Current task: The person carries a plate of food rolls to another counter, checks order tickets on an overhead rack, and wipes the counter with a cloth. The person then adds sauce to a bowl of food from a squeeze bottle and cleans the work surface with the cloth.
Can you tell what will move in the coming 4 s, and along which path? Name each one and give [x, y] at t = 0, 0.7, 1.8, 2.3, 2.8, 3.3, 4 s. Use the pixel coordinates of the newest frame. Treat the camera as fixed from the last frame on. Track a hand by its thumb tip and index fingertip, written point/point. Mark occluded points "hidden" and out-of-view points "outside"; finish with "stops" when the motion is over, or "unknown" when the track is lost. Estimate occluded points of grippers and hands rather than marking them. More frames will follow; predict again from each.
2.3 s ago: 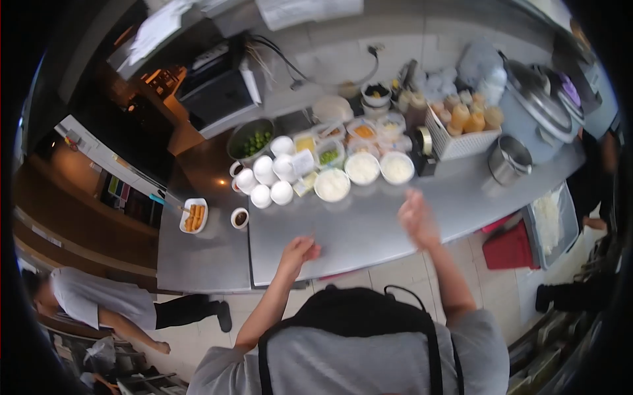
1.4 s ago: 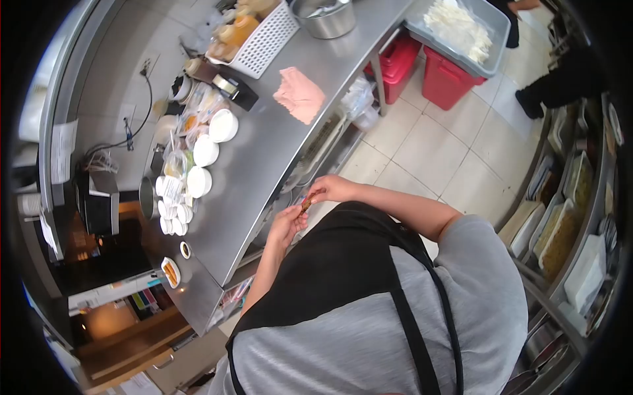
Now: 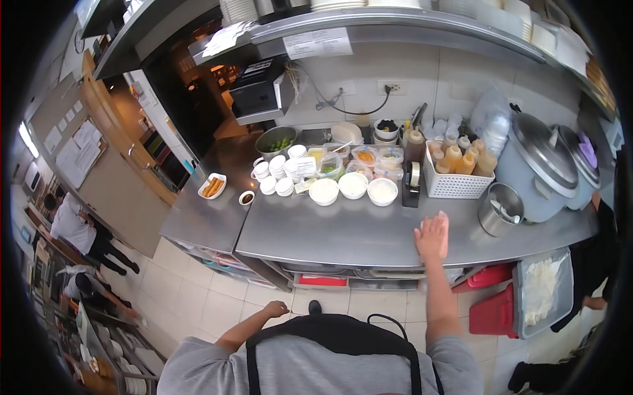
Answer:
pink cleaning cloth: [431, 233] [389, 239] [252, 243] [223, 237] [197, 233] [225, 224] [240, 234]
left hand: [290, 309]/[286, 309] [284, 319]/[279, 316] [217, 330]/[217, 335] [216, 320]/[217, 324] [212, 317]/[214, 321] [214, 327]/[215, 329] [209, 295]/[210, 296]
right hand: [420, 226]/[427, 215] [384, 236]/[386, 227] [247, 246]/[247, 232] [211, 239]/[213, 225] [185, 231]/[187, 220] [215, 221]/[217, 210] [228, 239]/[231, 232]

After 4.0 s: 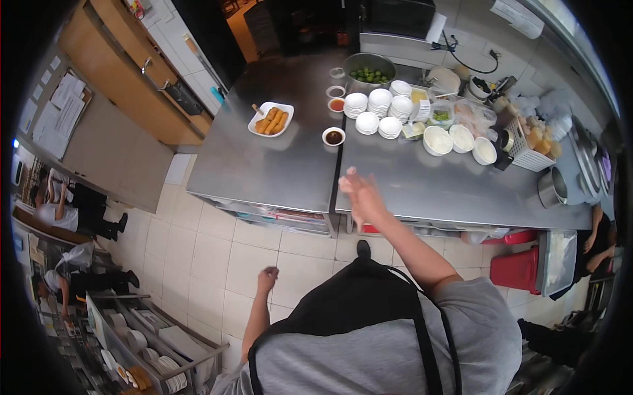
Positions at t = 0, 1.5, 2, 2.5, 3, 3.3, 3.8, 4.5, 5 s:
pink cleaning cloth: [352, 190] [515, 178] [503, 185] [388, 178] [300, 137] [299, 104] [273, 115] [267, 107] [226, 193]
white plate of fried rolls: [271, 119] [271, 119] [271, 119] [270, 120] [251, 122] [250, 100] [255, 88] stops
small white cup of brown sauce: [333, 137] [333, 131] [335, 118] stops
left hand: [277, 266]/[277, 267] [327, 126]/[327, 130] [324, 119]/[324, 123] [269, 131]/[270, 130] [240, 136]/[239, 132] [243, 112]/[242, 109] [240, 107]/[240, 108] [221, 247]/[225, 248] [223, 209]/[225, 208]
right hand: [343, 199]/[342, 187] [515, 164]/[524, 167] [500, 173]/[510, 169] [377, 183]/[384, 161] [284, 146]/[292, 124] [284, 105]/[296, 89] [261, 119]/[267, 111] [259, 102]/[265, 95] [223, 196]/[212, 188]

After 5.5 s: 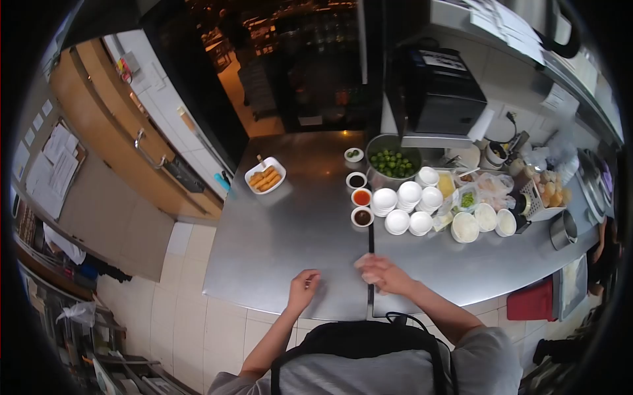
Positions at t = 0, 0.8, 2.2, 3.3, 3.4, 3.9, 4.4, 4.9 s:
pink cleaning cloth: [371, 269] [523, 260] [528, 257] [528, 257] [528, 257] [543, 241] [529, 249] [533, 244]
paper order ticket: hidden [493, 62] [499, 72] [538, 88] stops
paper order ticket: hidden [521, 77] [536, 86] [553, 98] stops
left hand: [318, 273]/[318, 270] [475, 271]/[473, 269] [538, 99]/[537, 82] [514, 175]/[506, 165] [499, 204]/[493, 198] [478, 232]/[476, 228] [484, 237]/[481, 234] [483, 240]/[481, 239]
right hand: [368, 286]/[359, 272] [519, 256]/[525, 244] [575, 126]/[576, 112] [539, 223]/[537, 216] [527, 250]/[528, 243] [545, 232]/[549, 227] [526, 248]/[533, 236] [530, 235]/[539, 227]

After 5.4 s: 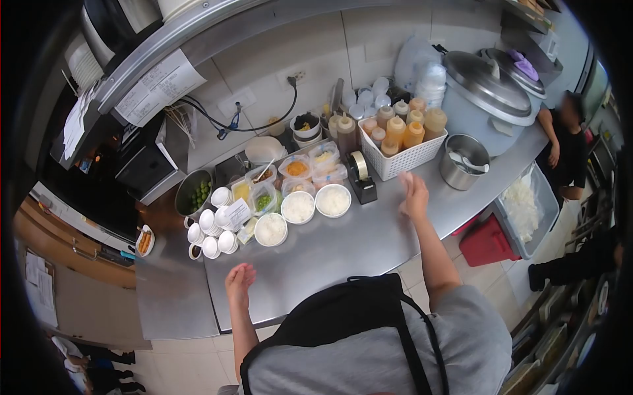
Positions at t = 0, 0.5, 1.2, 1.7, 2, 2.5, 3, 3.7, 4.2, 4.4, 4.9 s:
pink cleaning cloth: [410, 193] [384, 146] [383, 150] [390, 149] [385, 131] [300, 186] [275, 231] [280, 256] [325, 260] [338, 242] [391, 206]
squeeze bottle of dark sauce: [378, 136] [380, 135] [380, 138] [380, 139] [380, 141] [303, 202] [251, 208] [262, 222] [300, 241] [301, 239] [333, 220]
left hand: [241, 264]/[245, 261] [247, 263]/[251, 262] [262, 265]/[267, 263] [265, 262]/[270, 261] [279, 256]/[284, 254] [316, 228]/[297, 191] [255, 221]/[238, 204] [266, 235]/[243, 211] [305, 254]/[289, 230] [311, 247]/[295, 230] [344, 213]/[326, 201]
right hand: [410, 180]/[411, 170] [383, 134]/[385, 128] [376, 147]/[382, 128] [382, 148]/[385, 131] [379, 131]/[383, 110] [283, 184]/[279, 166] [272, 239]/[270, 209] [264, 230]/[262, 222] [308, 254]/[305, 243] [330, 231]/[336, 230] [383, 206]/[395, 185]

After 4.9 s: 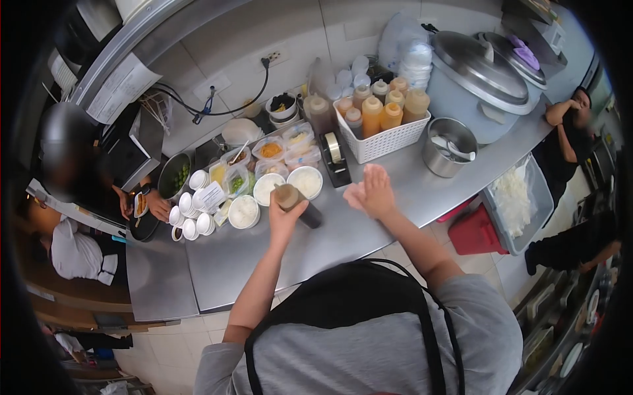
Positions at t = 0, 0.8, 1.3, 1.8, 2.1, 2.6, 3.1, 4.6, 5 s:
pink cleaning cloth: [364, 192] [409, 174] [403, 185] [331, 255] [272, 288] [217, 303] [202, 309] [252, 302] [242, 305]
squeeze bottle of dark sauce: [298, 205] [355, 121] [353, 122] hidden hidden hidden hidden hidden hidden
left hand: [306, 199]/[289, 186] [371, 126]/[354, 107] [366, 134]/[358, 118] [309, 264]/[305, 259] [294, 335]/[291, 335] [312, 390]/[313, 391] [310, 387]/[312, 387] outside outside
right hand: [355, 190]/[369, 169] [401, 165]/[410, 149] [394, 179]/[397, 159] [335, 268]/[315, 251] [281, 295]/[256, 290] [221, 310]/[201, 303] [205, 313]/[187, 310] [259, 305]/[238, 306] [245, 309]/[225, 307]

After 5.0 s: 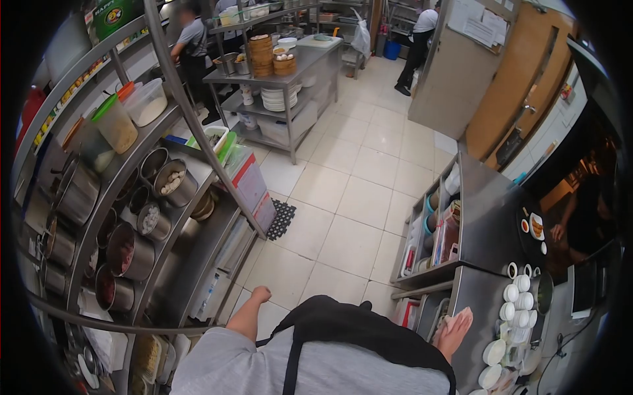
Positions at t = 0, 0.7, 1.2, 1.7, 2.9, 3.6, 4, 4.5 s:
pink cleaning cloth: [455, 327] [456, 325] [458, 325] [455, 340] outside outside outside outside
left hand: [269, 293]/[270, 292] [274, 290]/[276, 289] [296, 283]/[297, 284] [319, 290]/[318, 290] outside outside outside [440, 389]/[448, 387]
right hand: [449, 324]/[463, 311] [452, 323]/[467, 312] [452, 324]/[468, 316] [448, 341]/[464, 336] outside outside outside unknown

